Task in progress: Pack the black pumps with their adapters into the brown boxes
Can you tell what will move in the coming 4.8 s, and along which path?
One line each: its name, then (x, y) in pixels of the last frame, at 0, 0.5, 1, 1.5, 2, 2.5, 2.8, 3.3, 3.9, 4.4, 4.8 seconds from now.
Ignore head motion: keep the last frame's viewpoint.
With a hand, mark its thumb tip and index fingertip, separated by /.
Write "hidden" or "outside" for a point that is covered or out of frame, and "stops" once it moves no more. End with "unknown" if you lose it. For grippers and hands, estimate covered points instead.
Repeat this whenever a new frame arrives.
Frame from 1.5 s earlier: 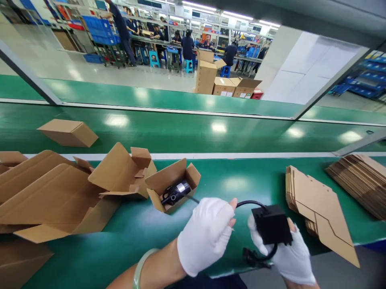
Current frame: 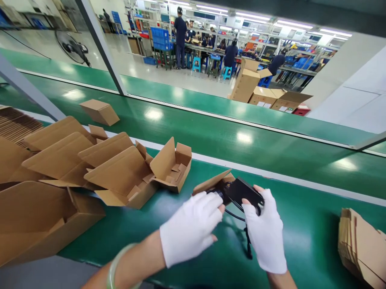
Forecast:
small brown cardboard box: (212, 188) (218, 190) (222, 191) (221, 193) (220, 192) (220, 183) (217, 178) (215, 178) (213, 183) (223, 189) (228, 192)
black power adapter with cable: (244, 195) (228, 194) (219, 197) (223, 195) (225, 194) (233, 188) (229, 183) (229, 185) (227, 186) (230, 194) (218, 195)
right hand: (248, 199)/(253, 189) (241, 204)/(229, 187) (230, 193)/(224, 187) (234, 200)/(233, 199) (232, 188)/(231, 182) (243, 197)/(232, 188) (244, 195)/(235, 190) (263, 225)/(252, 222) (270, 199)/(261, 187) (269, 198)/(250, 197) (231, 187)/(229, 190)

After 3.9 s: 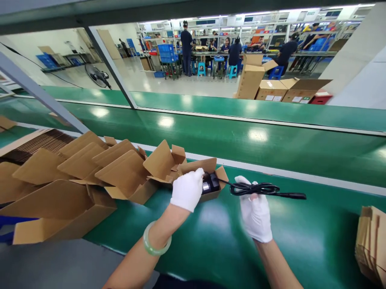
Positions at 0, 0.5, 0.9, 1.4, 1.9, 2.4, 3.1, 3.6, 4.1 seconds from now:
small brown cardboard box: (204, 180) (214, 186) (220, 189) (214, 185) (213, 183) (200, 174) (203, 185) (204, 186) (204, 190)
black power adapter with cable: (211, 181) (213, 189) (207, 190) (206, 190) (209, 189) (199, 186) (206, 194) (205, 194) (210, 196)
left hand: (198, 176)/(199, 175) (220, 207)/(214, 194) (221, 223)/(215, 207) (206, 203)/(207, 195) (210, 200)/(206, 193) (198, 183)/(202, 183) (204, 186)/(208, 190) (201, 197)/(208, 190) (194, 201)/(198, 202)
right hand: (253, 192)/(248, 182) (241, 189)/(228, 190) (216, 183)/(216, 186) (219, 194)/(210, 183) (219, 202)/(214, 185) (201, 194)/(201, 187) (208, 209)/(206, 197) (198, 217)/(202, 204) (237, 204)/(230, 191)

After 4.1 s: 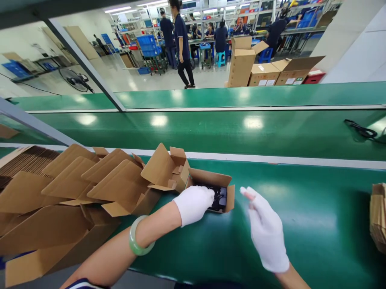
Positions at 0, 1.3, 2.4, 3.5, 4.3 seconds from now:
small brown cardboard box: (211, 191) (234, 204) (231, 202) (236, 214) (234, 211)
black power adapter with cable: (218, 197) (234, 206) (234, 206) hidden hidden
left hand: (202, 204)/(207, 204) (230, 218)/(216, 183) (231, 217)/(222, 186) (222, 204)/(216, 212) (232, 231)/(228, 199)
right hand: (250, 203)/(241, 190) (246, 203)/(246, 184) (246, 204)/(245, 183) (254, 208)/(253, 215) (245, 225)/(238, 207)

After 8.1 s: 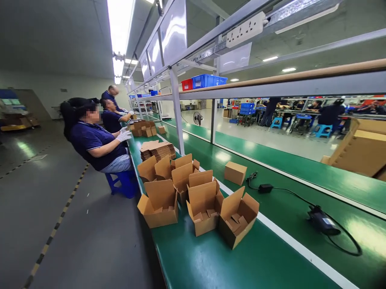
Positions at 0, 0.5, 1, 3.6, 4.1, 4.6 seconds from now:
small brown cardboard box: hidden hidden outside (252, 256) stops

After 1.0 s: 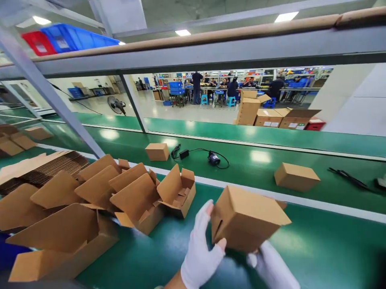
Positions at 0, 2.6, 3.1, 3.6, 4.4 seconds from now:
small brown cardboard box: (247, 218) (206, 213) stops
black pump with cord: (381, 185) (354, 171) (338, 172) outside (292, 284)
black power adapter with cable: (357, 183) (357, 183) (357, 183) (357, 183) outside
right hand: (254, 235)/(252, 254) (353, 176)/(358, 172) (346, 175)/(345, 177) outside outside

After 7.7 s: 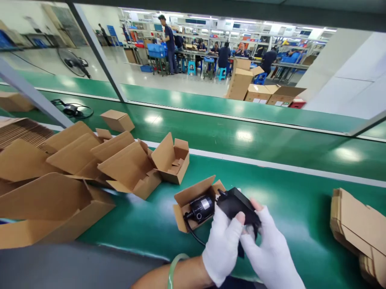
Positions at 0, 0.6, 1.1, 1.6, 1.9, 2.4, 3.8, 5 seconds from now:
small brown cardboard box: (198, 206) (198, 206) (198, 206) (205, 203) (206, 204) (207, 202) (204, 193) (206, 189)
black power adapter with cable: (239, 209) (240, 214) (248, 204) (205, 201) (205, 207) (209, 198) (216, 196) (217, 192)
left hand: (240, 216)/(234, 194) (226, 221)/(218, 204) outside/(238, 244) (196, 230)/(201, 230) (205, 232)/(206, 233) (202, 228)/(207, 229) (211, 208)/(212, 205) (204, 188)/(204, 193)
right hand: (244, 222)/(248, 198) (238, 221)/(255, 215) (243, 208)/(246, 203) (228, 213)/(219, 197) (222, 207)/(217, 192) (224, 208)/(219, 199) (227, 224)/(226, 220) (246, 210)/(245, 205)

